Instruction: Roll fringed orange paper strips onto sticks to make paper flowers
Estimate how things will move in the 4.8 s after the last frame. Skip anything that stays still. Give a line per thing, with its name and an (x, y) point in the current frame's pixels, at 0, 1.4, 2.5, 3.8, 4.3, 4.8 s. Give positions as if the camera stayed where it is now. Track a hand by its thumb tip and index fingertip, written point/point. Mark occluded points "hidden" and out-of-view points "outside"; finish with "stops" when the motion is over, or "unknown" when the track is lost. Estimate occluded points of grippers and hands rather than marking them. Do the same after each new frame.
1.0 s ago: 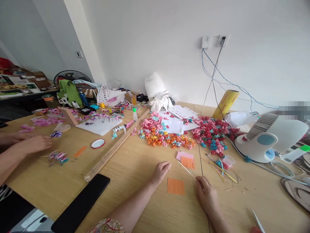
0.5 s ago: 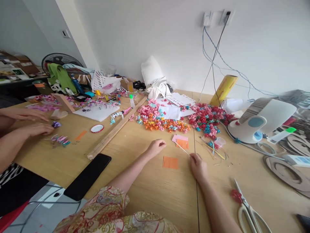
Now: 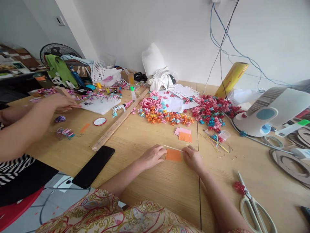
thin wooden stick: (178, 150) (179, 157) stops
left hand: (163, 160)/(167, 154) (165, 157)/(165, 156) (166, 158)/(168, 156) (169, 155)/(168, 154) stops
right hand: (185, 151)/(181, 152) (178, 156)/(175, 157) (179, 155)/(175, 155) stops

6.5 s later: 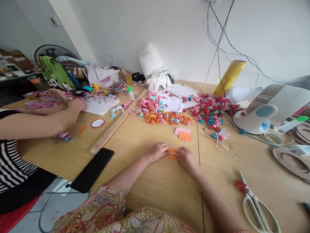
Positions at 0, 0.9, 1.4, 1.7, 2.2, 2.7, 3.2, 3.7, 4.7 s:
right hand: (178, 154)/(176, 154) (171, 152)/(170, 153) (170, 153)/(171, 154) (169, 154)/(170, 155) (169, 154)/(169, 155) (168, 154)/(168, 155) (169, 153)/(169, 155) (170, 154)/(168, 155) (171, 153)/(169, 153)

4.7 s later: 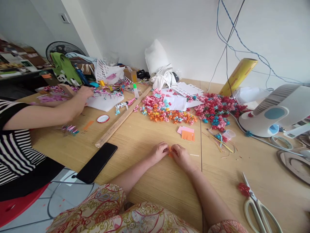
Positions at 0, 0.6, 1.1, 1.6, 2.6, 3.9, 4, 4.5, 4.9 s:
left hand: (169, 151)/(168, 152) (169, 151)/(167, 151) (168, 151)/(169, 150) (169, 151)/(170, 150) (169, 152)/(170, 151) (170, 147)/(169, 151) (171, 147)/(169, 150) (171, 149)/(169, 150) (171, 147)/(174, 144)

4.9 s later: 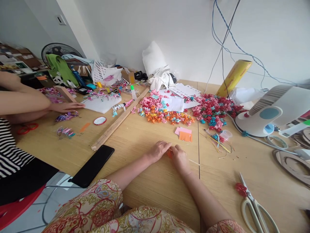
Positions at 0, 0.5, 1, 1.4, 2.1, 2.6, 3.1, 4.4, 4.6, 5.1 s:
thin wooden stick: (184, 157) (184, 156) (184, 156) (184, 156) (184, 155) (184, 154) (183, 151) (181, 153) (182, 154) (184, 157)
left hand: (169, 148)/(172, 145) (170, 149)/(170, 148) (171, 148)/(169, 148) (169, 148)/(168, 148) (168, 148)/(167, 149) (169, 149)/(168, 150) (168, 147)/(168, 148) (168, 151)/(168, 151) stops
right hand: (171, 151)/(170, 151) (171, 150)/(171, 152) (172, 150)/(171, 152) (173, 152)/(171, 153) (171, 152)/(171, 153) (174, 151)/(172, 151) (176, 148)/(175, 149) (177, 155)/(176, 153) stops

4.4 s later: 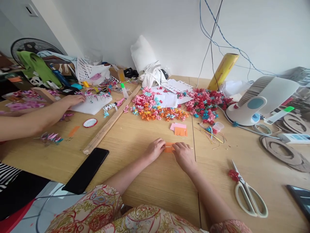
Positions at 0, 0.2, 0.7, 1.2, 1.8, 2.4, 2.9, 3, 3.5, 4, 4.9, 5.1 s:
left hand: (164, 147)/(165, 147) (164, 147)/(165, 147) (165, 150)/(166, 149) (166, 151)/(166, 148) (164, 153)/(165, 149) (164, 154)/(162, 150) (166, 154)/(167, 147) (166, 153)/(166, 147) (166, 153)/(165, 149) (166, 152)/(165, 150) stops

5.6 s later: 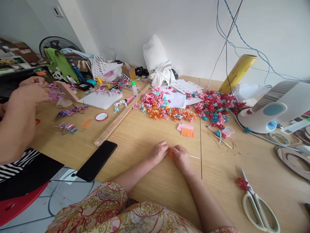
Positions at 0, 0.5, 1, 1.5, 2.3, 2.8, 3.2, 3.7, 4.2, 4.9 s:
left hand: (168, 149)/(169, 151) (169, 150)/(169, 150) (171, 149)/(168, 150) (170, 148)/(169, 150) (173, 149)/(171, 149) (172, 148)/(172, 149) (173, 148)/(172, 149) (171, 146)/(170, 149) (173, 148)/(170, 151) (174, 148)/(173, 150)
right hand: (173, 151)/(169, 149) (174, 152)/(169, 151) (174, 152)/(170, 151) (175, 152)/(172, 152) (177, 153)/(174, 152) (178, 153)/(173, 151) (178, 152)/(175, 150) (179, 153)/(176, 151) (180, 153)/(177, 153) (179, 151)/(176, 150)

